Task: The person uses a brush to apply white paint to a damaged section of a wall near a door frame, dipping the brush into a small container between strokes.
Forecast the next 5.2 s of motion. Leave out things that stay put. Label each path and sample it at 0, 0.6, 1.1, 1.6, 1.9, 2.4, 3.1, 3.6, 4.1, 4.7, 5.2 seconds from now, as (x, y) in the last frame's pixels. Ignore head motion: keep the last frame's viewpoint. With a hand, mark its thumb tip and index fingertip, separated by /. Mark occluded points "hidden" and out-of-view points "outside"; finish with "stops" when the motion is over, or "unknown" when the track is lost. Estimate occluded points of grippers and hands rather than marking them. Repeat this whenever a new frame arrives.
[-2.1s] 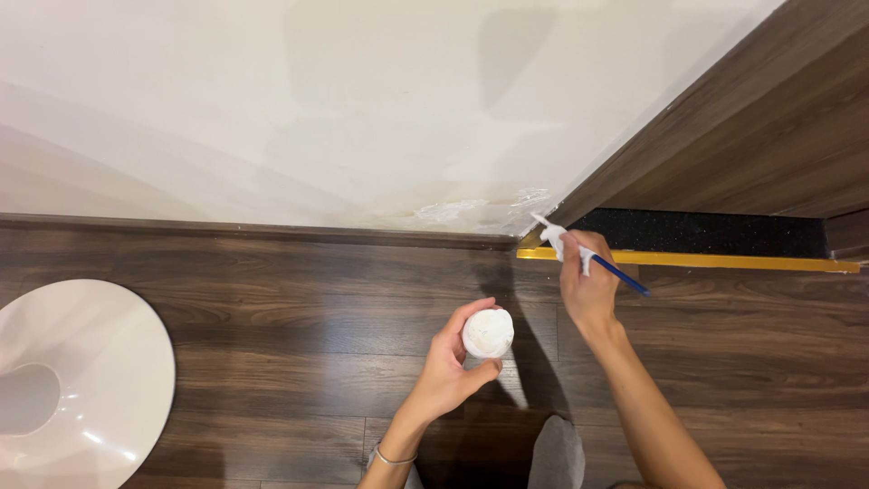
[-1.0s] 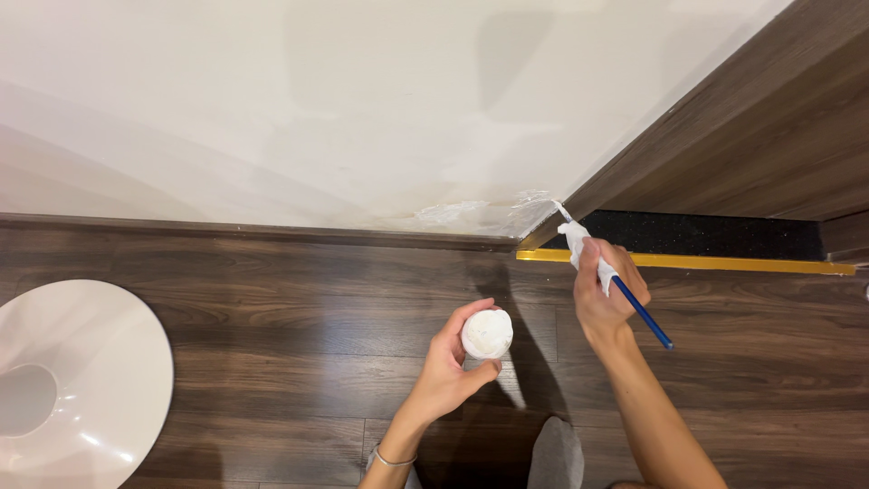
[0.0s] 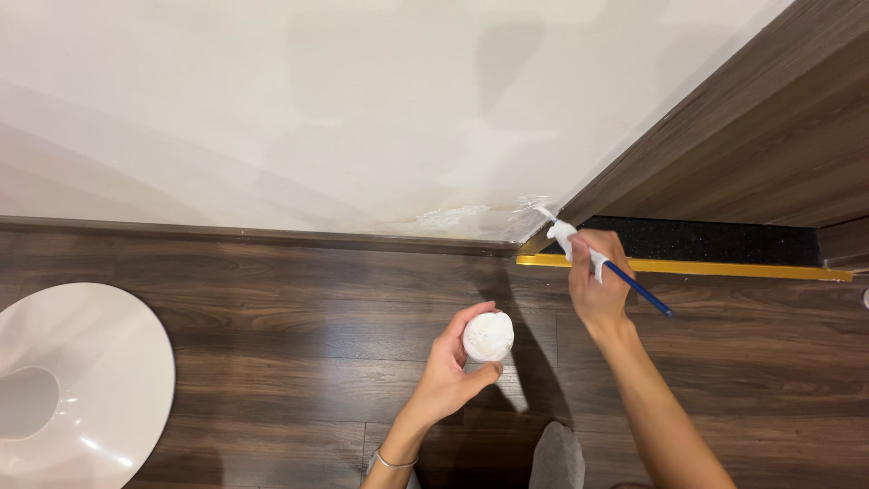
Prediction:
blue paintbrush with white tissue: (599, 258) (608, 268) (605, 267) (609, 268) (609, 259) (622, 269) (600, 261) (588, 261) (604, 270) (591, 264) (581, 273)
right hand: (572, 242)/(577, 237) (583, 247)/(584, 242) (577, 247)/(578, 241) (578, 245)/(579, 239) (579, 237)/(578, 232) (595, 248)/(596, 241) (574, 243)/(573, 236) (564, 242)/(564, 239) (579, 251)/(579, 243) (565, 243)/(562, 242) (555, 254)/(554, 252)

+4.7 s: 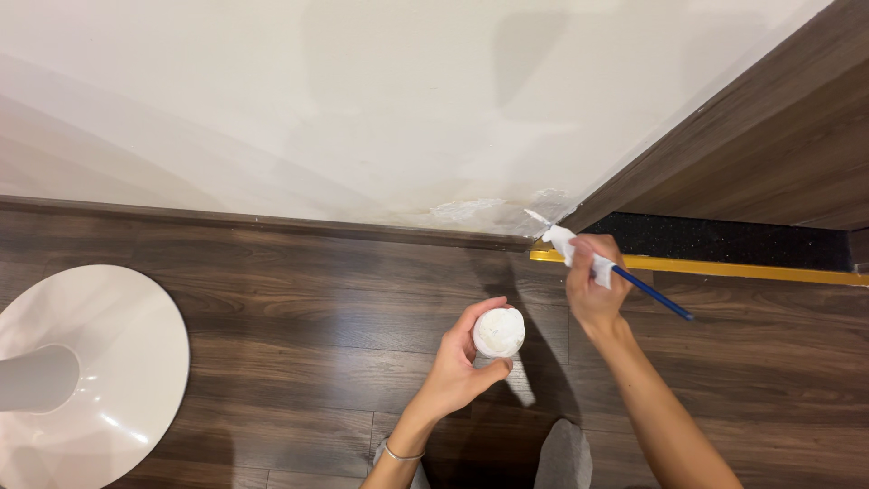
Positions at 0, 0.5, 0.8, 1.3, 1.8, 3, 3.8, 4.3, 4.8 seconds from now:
blue paintbrush with white tissue: (606, 264) (595, 272) (590, 261) (585, 261) (616, 278) (604, 277) (582, 281) (595, 277) (594, 275)
right hand: (579, 241)/(576, 240) (569, 252)/(568, 250) (566, 242)/(564, 237) (565, 248)/(566, 244) (588, 257)/(587, 252) (579, 265)/(576, 250) (562, 273)/(555, 255) (572, 267)/(567, 251) (567, 266)/(564, 249)

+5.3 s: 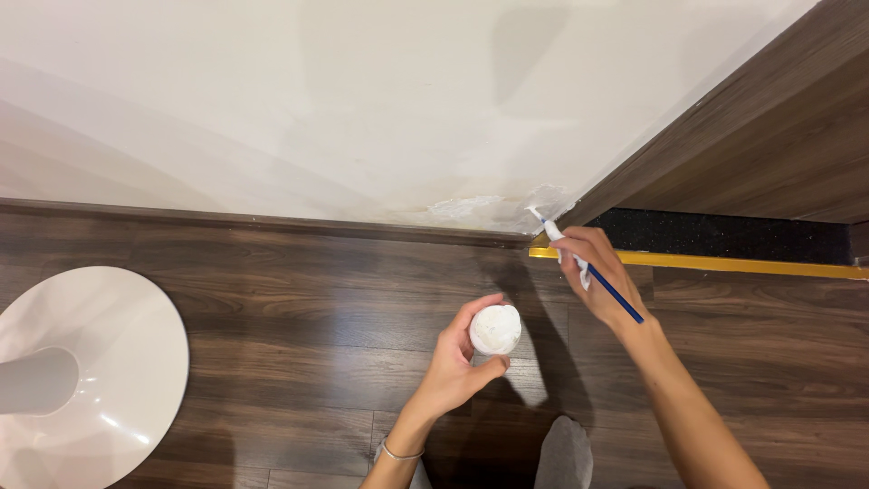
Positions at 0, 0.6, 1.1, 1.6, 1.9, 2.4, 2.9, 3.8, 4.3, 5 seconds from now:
small white paint container: (494, 330) (495, 330) (494, 329) (493, 329) (492, 329) (480, 308) (470, 299) (462, 293) (462, 293) (454, 291)
blue paintbrush with white tissue: (582, 262) (587, 265) (606, 281) (612, 271) (600, 268) (669, 307) (577, 333) (559, 351) (545, 355) (573, 339)
left hand: (506, 361)/(502, 299) (507, 362)/(501, 299) (506, 361)/(501, 298) (504, 360)/(499, 297) (504, 360)/(499, 297) (493, 335)/(482, 282) (485, 322)/(468, 273) (479, 312)/(455, 269) (477, 314)/(451, 272) (475, 307)/(443, 266)
right hand: (558, 259)/(555, 242) (562, 262)/(559, 243) (566, 270)/(567, 255) (580, 252)/(579, 243) (562, 253)/(562, 240) (646, 297)/(633, 294) (533, 317)/(536, 310) (522, 326)/(525, 319) (513, 329)/(517, 320) (543, 324)/(543, 317)

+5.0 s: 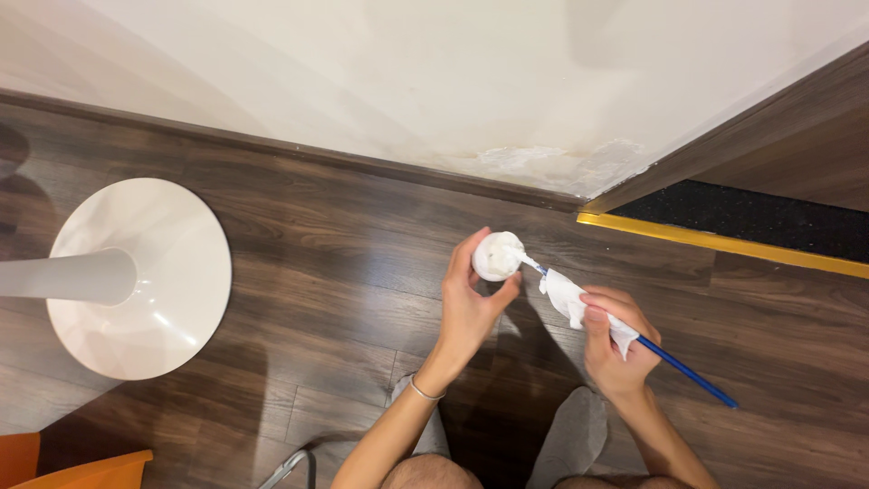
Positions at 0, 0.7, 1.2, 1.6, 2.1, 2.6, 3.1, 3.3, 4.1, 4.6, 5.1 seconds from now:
small white paint container: (497, 257) (508, 270) stops
blue paintbrush with white tissue: (619, 325) (626, 226) (639, 225) (630, 222) (633, 234) (626, 237) (618, 228) (627, 233) (627, 226) (617, 221) (649, 232)
left hand: (516, 276)/(489, 229) (529, 292)/(504, 244) stops
right hand: (589, 304)/(589, 297) (602, 212)/(607, 210) (616, 207)/(617, 206) (611, 204)/(610, 201) (619, 214)/(617, 212) (612, 221)/(609, 214) (607, 211)/(607, 208) (614, 215)/(610, 212) (613, 209)/(611, 205) (601, 205)/(599, 202) (632, 211)/(626, 207)

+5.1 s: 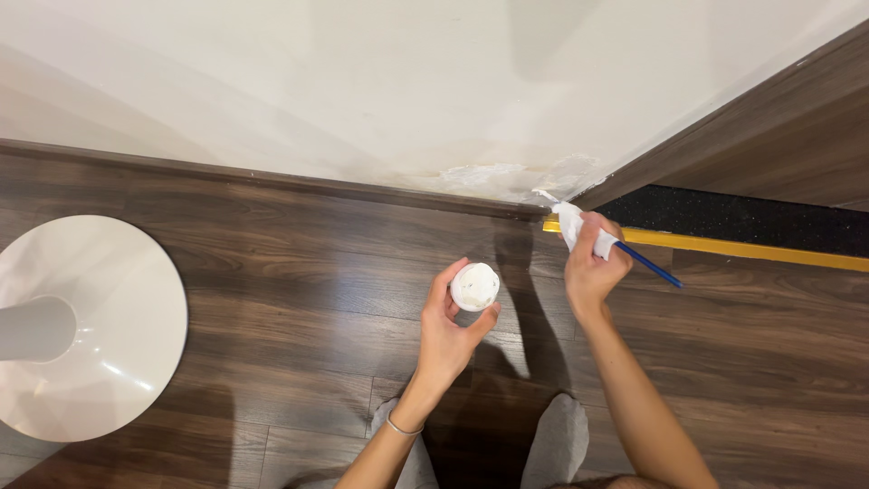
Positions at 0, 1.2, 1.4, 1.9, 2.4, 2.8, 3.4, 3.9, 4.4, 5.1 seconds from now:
blue paintbrush with white tissue: (606, 238) (619, 231) (595, 231) (569, 243) (574, 247) (570, 250) (572, 266) (566, 264) (555, 263) (560, 257)
right hand: (588, 218)/(583, 214) (600, 209)/(596, 206) (574, 219)/(570, 215) (551, 236)/(547, 222) (557, 238)/(549, 226) (556, 239)/(547, 230) (560, 254)/(557, 244) (554, 253)/(549, 244) (545, 255)/(540, 246) (549, 247)/(544, 238)

